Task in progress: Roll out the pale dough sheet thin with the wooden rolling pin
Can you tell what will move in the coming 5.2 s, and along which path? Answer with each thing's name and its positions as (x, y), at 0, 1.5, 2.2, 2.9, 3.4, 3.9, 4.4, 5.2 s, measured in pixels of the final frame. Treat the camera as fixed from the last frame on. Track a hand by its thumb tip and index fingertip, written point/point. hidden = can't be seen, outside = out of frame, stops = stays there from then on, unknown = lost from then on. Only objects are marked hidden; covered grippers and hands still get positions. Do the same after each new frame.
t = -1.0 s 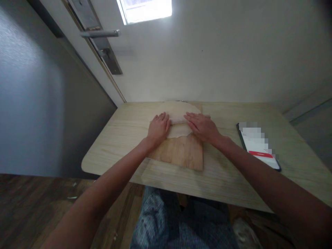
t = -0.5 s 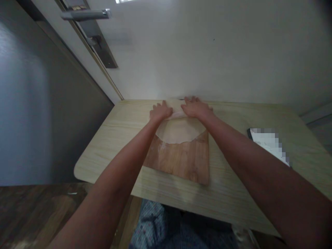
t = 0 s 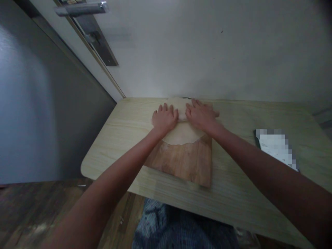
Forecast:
wooden rolling pin: (185, 116) (185, 133) (188, 141) (188, 158) (184, 135) (183, 129) (185, 133) (186, 118)
left hand: (176, 110)/(172, 107) (175, 122)/(173, 116) (189, 139)/(184, 123) (197, 173)/(190, 149) (184, 119)/(178, 116) (185, 109)/(178, 115) (189, 131)/(182, 123) (181, 106)/(178, 109)
right hand: (187, 109)/(186, 104) (194, 117)/(197, 106) (197, 133)/(195, 122) (207, 160)/(204, 142) (192, 117)/(196, 106) (191, 105)/(193, 108) (196, 112)/(196, 116) (186, 105)/(188, 102)

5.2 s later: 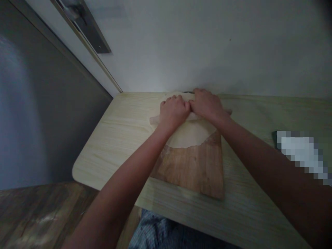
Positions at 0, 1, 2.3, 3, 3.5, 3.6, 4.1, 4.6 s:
wooden rolling pin: (190, 116) (194, 135) (191, 113) (192, 118) (192, 103) (192, 102) (191, 109) (191, 114)
left hand: (186, 101)/(181, 104) (196, 140)/(196, 124) (192, 99)/(186, 105) (192, 109)/(188, 110) (195, 81)/(189, 91) (196, 78)/(189, 88) (190, 97)/(186, 102) (191, 108)/(186, 97)
right hand: (191, 99)/(193, 96) (201, 131)/(194, 121) (198, 100)/(197, 104) (198, 110)/(198, 112) (196, 83)/(198, 91) (195, 80)/(197, 90) (197, 98)/(197, 104) (195, 110)/(195, 109)

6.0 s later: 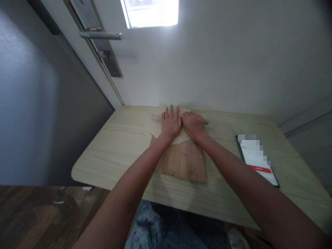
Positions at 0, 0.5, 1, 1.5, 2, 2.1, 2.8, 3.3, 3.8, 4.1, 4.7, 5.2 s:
wooden rolling pin: (180, 120) (181, 122) (186, 118) (186, 119) (190, 114) (197, 108) (189, 119) (182, 133) (180, 139) (181, 139) (181, 127) (181, 129)
pale dough sheet: (174, 126) (174, 126) (173, 126) (172, 126) (176, 124) (179, 125) (176, 144) stops
left hand: (181, 118)/(178, 109) (180, 148)/(180, 133) (180, 145)/(185, 142) (184, 147)/(190, 143) (169, 128)/(168, 129) (172, 132)/(173, 131) (183, 135)/(179, 124) (176, 152)/(175, 148) (172, 129)/(169, 127) (175, 133)/(172, 124) (176, 112)/(173, 114) (169, 118)/(167, 121)
right hand: (183, 116)/(184, 118) (184, 126)/(184, 121) (190, 123)/(189, 117) (189, 123)/(189, 118) (194, 119)/(194, 113) (200, 116)/(201, 110) (194, 125)/(193, 120) (186, 136)/(184, 132) (189, 137)/(187, 128) (188, 135)/(184, 125) (187, 116)/(185, 108) (191, 120)/(190, 121)

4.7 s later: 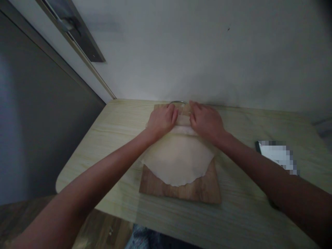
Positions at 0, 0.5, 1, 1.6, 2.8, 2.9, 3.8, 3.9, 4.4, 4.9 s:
wooden rolling pin: (184, 130) (184, 132) (184, 139) (184, 126) (186, 134) (186, 134) (184, 115) (184, 113) (184, 117) (183, 128)
left hand: (178, 111)/(174, 112) (169, 120)/(167, 121) (171, 133)/(169, 123) (173, 107)/(170, 110) (173, 128)/(170, 123) (173, 128)/(170, 124) (175, 92)/(172, 100) (176, 90)/(173, 98) (173, 104)/(170, 107) (175, 123)/(170, 122)
right hand: (192, 116)/(190, 104) (197, 122)/(196, 122) (196, 136)/(194, 127) (189, 110)/(191, 100) (191, 131)/(189, 126) (191, 131)/(189, 128) (186, 98)/(188, 102) (186, 97)/(187, 101) (187, 106)/(188, 109) (186, 128)/(186, 126)

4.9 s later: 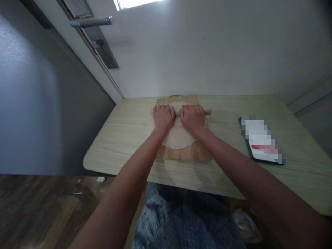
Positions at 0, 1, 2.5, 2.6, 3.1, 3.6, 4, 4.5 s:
wooden rolling pin: (181, 112) (180, 103) (178, 108) (178, 108) (175, 110) stops
left hand: (173, 107)/(170, 110) (177, 87)/(171, 95) (170, 112)/(171, 109) (172, 113)/(173, 109) (175, 118)/(175, 111) stops
right hand: (182, 110)/(183, 112) (179, 89)/(182, 95) (186, 112)/(184, 110) (187, 107)/(184, 106) (180, 99)/(179, 94) (180, 99)/(177, 95) (180, 100)/(176, 96) (185, 100)/(182, 92)

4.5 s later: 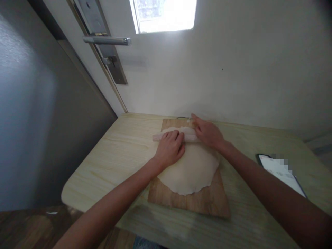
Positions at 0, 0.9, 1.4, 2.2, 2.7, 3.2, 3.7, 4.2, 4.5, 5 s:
wooden rolling pin: (184, 138) (184, 141) (185, 140) (184, 130) (180, 125) (181, 125) (183, 130) (184, 137) stops
left hand: (183, 146)/(184, 138) (183, 148)/(182, 145) (184, 138)/(180, 134) (181, 118)/(176, 120) (179, 113)/(175, 116) (178, 113)/(174, 116) (179, 121)/(174, 123) (180, 135)/(174, 127) (181, 142)/(173, 136) (180, 138)/(174, 132)
right hand: (196, 126)/(192, 116) (197, 134)/(193, 123) (198, 131)/(197, 121) (195, 116)/(194, 117) (191, 112)/(191, 112) (190, 113)/(190, 113) (191, 120)/(191, 124) (191, 135)/(192, 135) (190, 142)/(192, 140) (192, 139)/(193, 138)

